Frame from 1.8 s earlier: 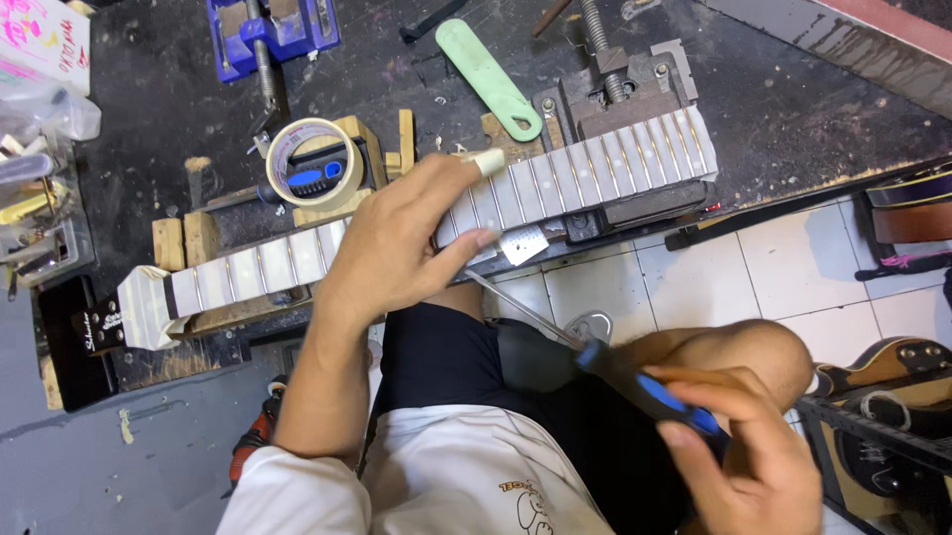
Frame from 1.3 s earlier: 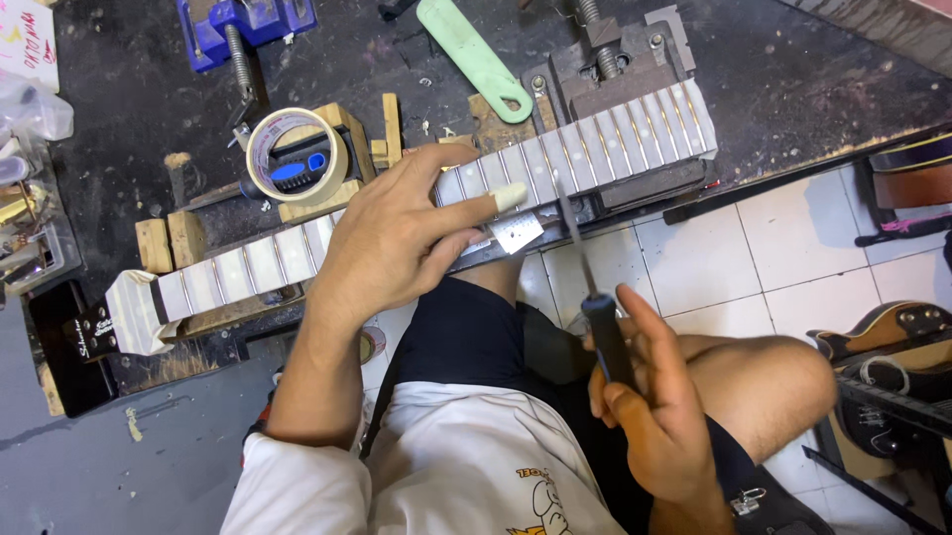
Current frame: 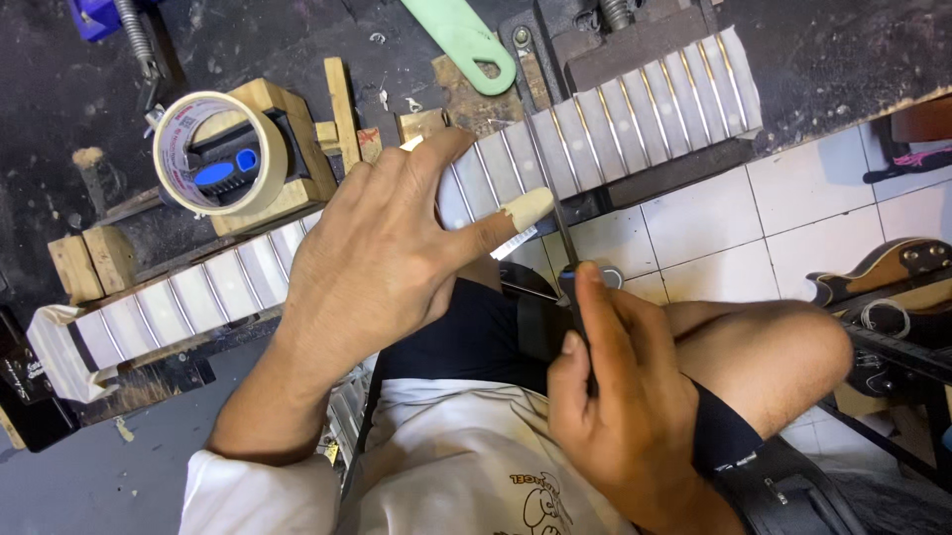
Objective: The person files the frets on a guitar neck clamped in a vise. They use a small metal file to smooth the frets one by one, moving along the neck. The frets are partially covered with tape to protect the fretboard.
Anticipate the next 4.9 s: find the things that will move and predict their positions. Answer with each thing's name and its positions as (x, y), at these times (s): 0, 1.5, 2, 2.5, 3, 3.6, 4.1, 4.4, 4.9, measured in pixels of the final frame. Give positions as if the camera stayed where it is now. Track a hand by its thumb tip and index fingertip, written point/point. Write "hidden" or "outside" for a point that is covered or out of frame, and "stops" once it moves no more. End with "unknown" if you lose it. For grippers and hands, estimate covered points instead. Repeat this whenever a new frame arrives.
metal file with blue and black handle: (570, 265) (573, 255) (602, 312) (591, 308) (608, 276) (590, 292) (576, 248) (599, 307) (561, 285)
left hand: (461, 220)/(519, 194) (456, 225)/(507, 215) (455, 223)/(516, 210) (458, 233)/(518, 217) (493, 224)/(515, 219) (463, 236)/(519, 220) (469, 231)/(514, 215) (464, 243)/(461, 237) (449, 222)/(491, 218)
right hand: (582, 334)/(591, 274) (584, 324)/(594, 266) (620, 371)/(636, 306) (601, 369)/(611, 315) (619, 348)/(644, 277) (598, 361)/(614, 296) (594, 315)/(596, 254) (610, 377)/(628, 303) (571, 342)/(579, 290)

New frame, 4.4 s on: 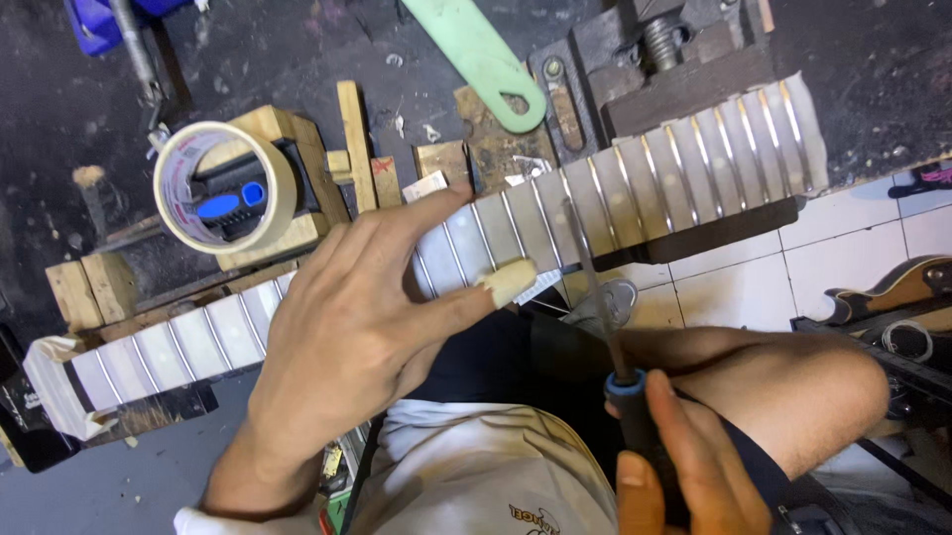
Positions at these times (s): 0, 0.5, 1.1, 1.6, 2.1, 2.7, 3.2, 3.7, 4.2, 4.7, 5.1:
metal file with blue and black handle: (623, 373) (582, 345) (574, 309) (571, 301) (573, 310) (604, 392) (614, 407) (609, 406) (601, 386) (600, 385) (605, 418)
left hand: (481, 302)/(478, 296) (465, 279)/(510, 277) (457, 291)/(505, 282) (457, 294)/(504, 280) (445, 300)/(506, 278) (454, 292)/(518, 271) (455, 293)/(514, 287) (457, 299)/(512, 282) (477, 302)/(509, 277) (457, 305)/(506, 277) (510, 316)/(486, 245)
right hand: (634, 452)/(655, 372) (591, 408)/(602, 354) (590, 385)/(596, 321) (583, 379)/(596, 304) (590, 390)/(597, 319) (615, 461)/(628, 397) (635, 477)/(648, 398) (628, 478)/(638, 401) (616, 451)/(622, 389) (621, 466)/(639, 371) (613, 494)/(644, 409)

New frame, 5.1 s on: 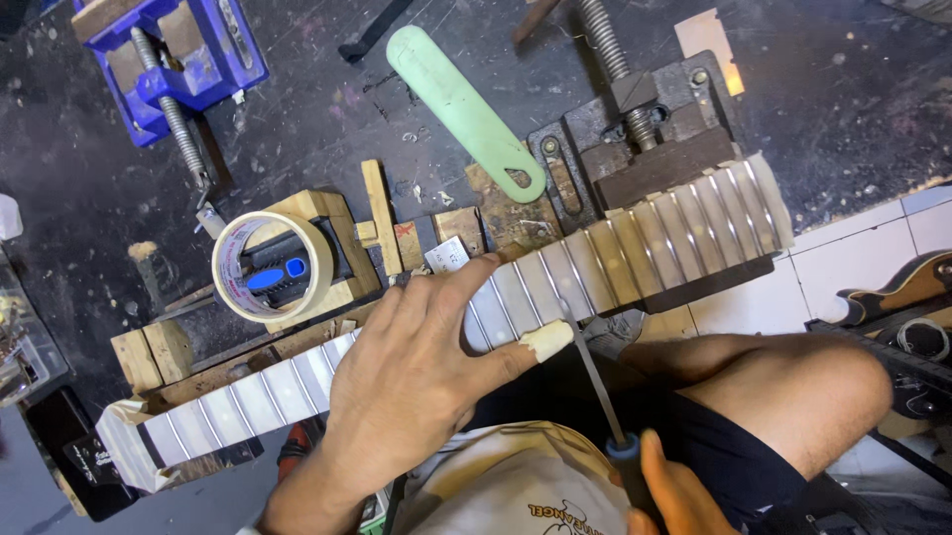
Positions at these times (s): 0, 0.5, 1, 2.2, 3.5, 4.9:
metal file with blue and black handle: (620, 440) (619, 439) (599, 387) (570, 334) (598, 409) (560, 321)
left hand: (525, 363)/(499, 300) (487, 346)/(522, 342) (485, 344)/(520, 340) (464, 342)/(539, 308) (495, 339)/(530, 314) (476, 354)/(517, 325)
right hand: (633, 513)/(656, 430) (634, 513)/(654, 429) (622, 456)/(626, 377) (597, 405)/(573, 350) (612, 463)/(616, 418) (579, 409)/(561, 335)

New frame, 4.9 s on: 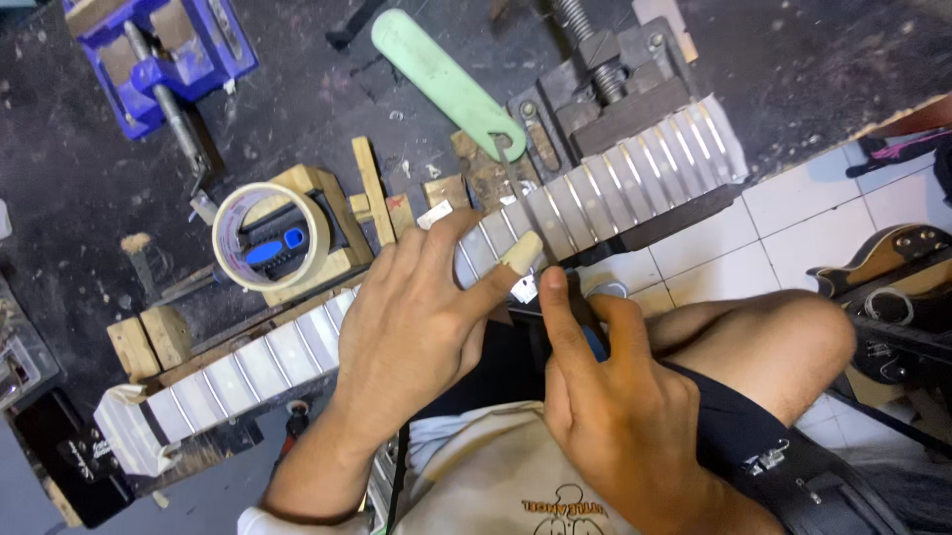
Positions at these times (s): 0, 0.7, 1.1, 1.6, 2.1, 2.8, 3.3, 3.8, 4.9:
metal file with blue and black handle: (550, 265) (575, 323) (591, 340) (584, 339) (566, 300) (587, 330) (591, 332) (587, 331) (603, 361)
left hand: (474, 300)/(511, 268) (491, 284)/(511, 268) (478, 282)/(527, 258) (470, 275)/(543, 248) (469, 288)/(523, 273) (474, 296)/(519, 274) (482, 280)/(521, 263) (465, 287)/(512, 247) (484, 282)/(521, 263)
right hand: (573, 349)/(553, 274) (587, 381)/(588, 336) (605, 393)/(610, 349) (592, 396)/(600, 349) (578, 361)/(577, 315) (596, 381)/(603, 336) (600, 393)/(603, 347) (604, 396)/(593, 344) (611, 404)/(609, 372)

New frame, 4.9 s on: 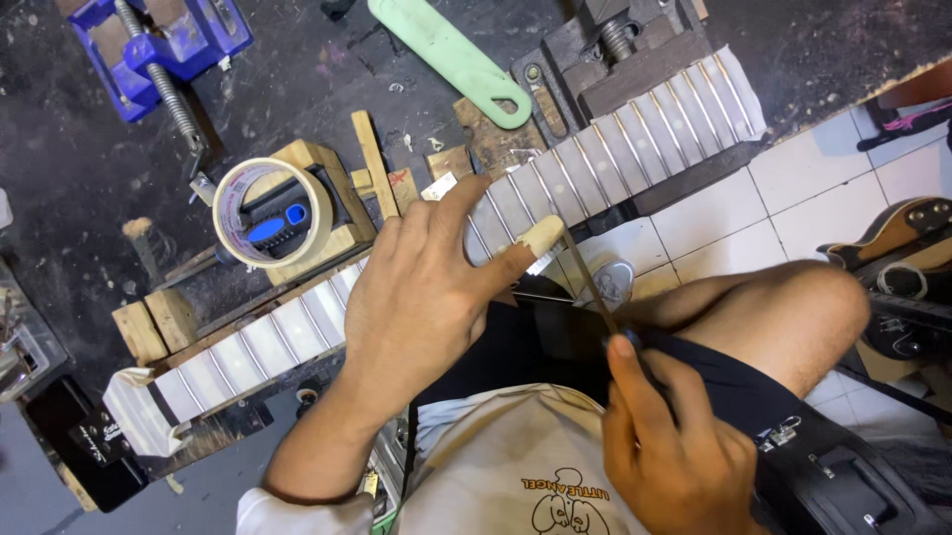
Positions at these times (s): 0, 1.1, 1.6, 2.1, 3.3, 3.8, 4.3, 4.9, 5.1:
metal file with blue and black handle: (614, 333) (578, 262) (562, 230) (612, 326) (562, 235) (561, 226) (618, 291) (600, 286) (575, 243)
left hand: (489, 256)/(527, 234) (481, 267)/(523, 230) (481, 262)/(515, 240) (474, 262)/(535, 217) (480, 260)/(523, 221) (481, 263)/(518, 228) (487, 265)/(536, 226) (482, 259)/(533, 220) (492, 259)/(527, 223)
right hand: (623, 376)/(621, 343) (598, 332)/(585, 268) (573, 305)/(566, 234) (623, 379)/(629, 331) (574, 328)/(564, 246) (569, 317)/(565, 233) (650, 356)/(651, 275) (624, 339)/(613, 286) (597, 308)/(590, 242)

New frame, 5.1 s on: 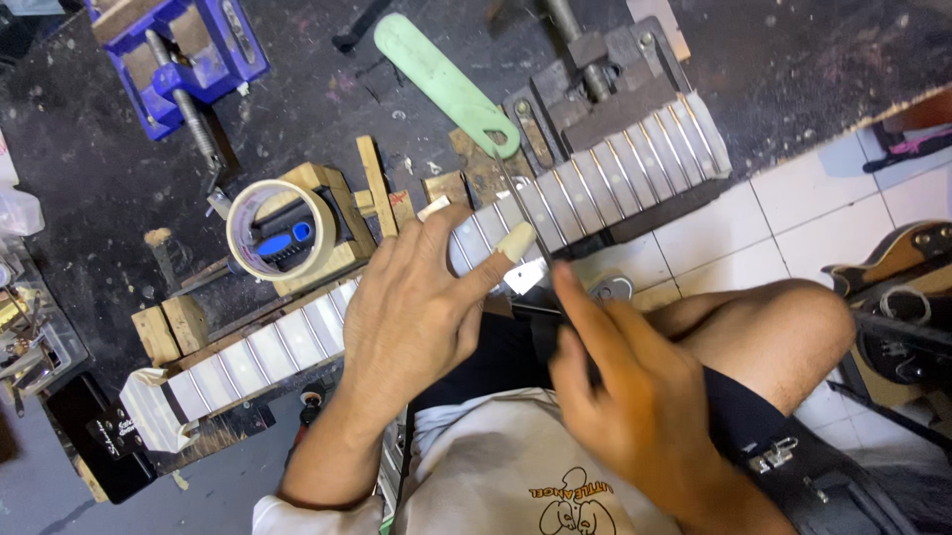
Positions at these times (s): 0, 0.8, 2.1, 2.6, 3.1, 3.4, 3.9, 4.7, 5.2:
metal file with blue and black handle: (552, 267) (587, 343) (551, 263) (550, 262) (582, 305) (596, 360) (587, 348) (596, 360) (590, 348)
left hand: (477, 279)/(509, 247) (471, 282)/(508, 245) (470, 280)/(521, 246) (471, 277)/(518, 251) (467, 273)/(530, 252) (468, 287)/(517, 266) (464, 283)/(517, 260) (470, 277)/(507, 262) (455, 279)/(514, 252)
right hand: (571, 328)/(564, 268) (617, 397)/(604, 336) (574, 317)/(565, 251) (573, 315)/(562, 253) (609, 358)/(603, 292) (620, 413)/(615, 360) (606, 397)/(602, 351) (606, 402)/(587, 370) (599, 397)/(579, 359)

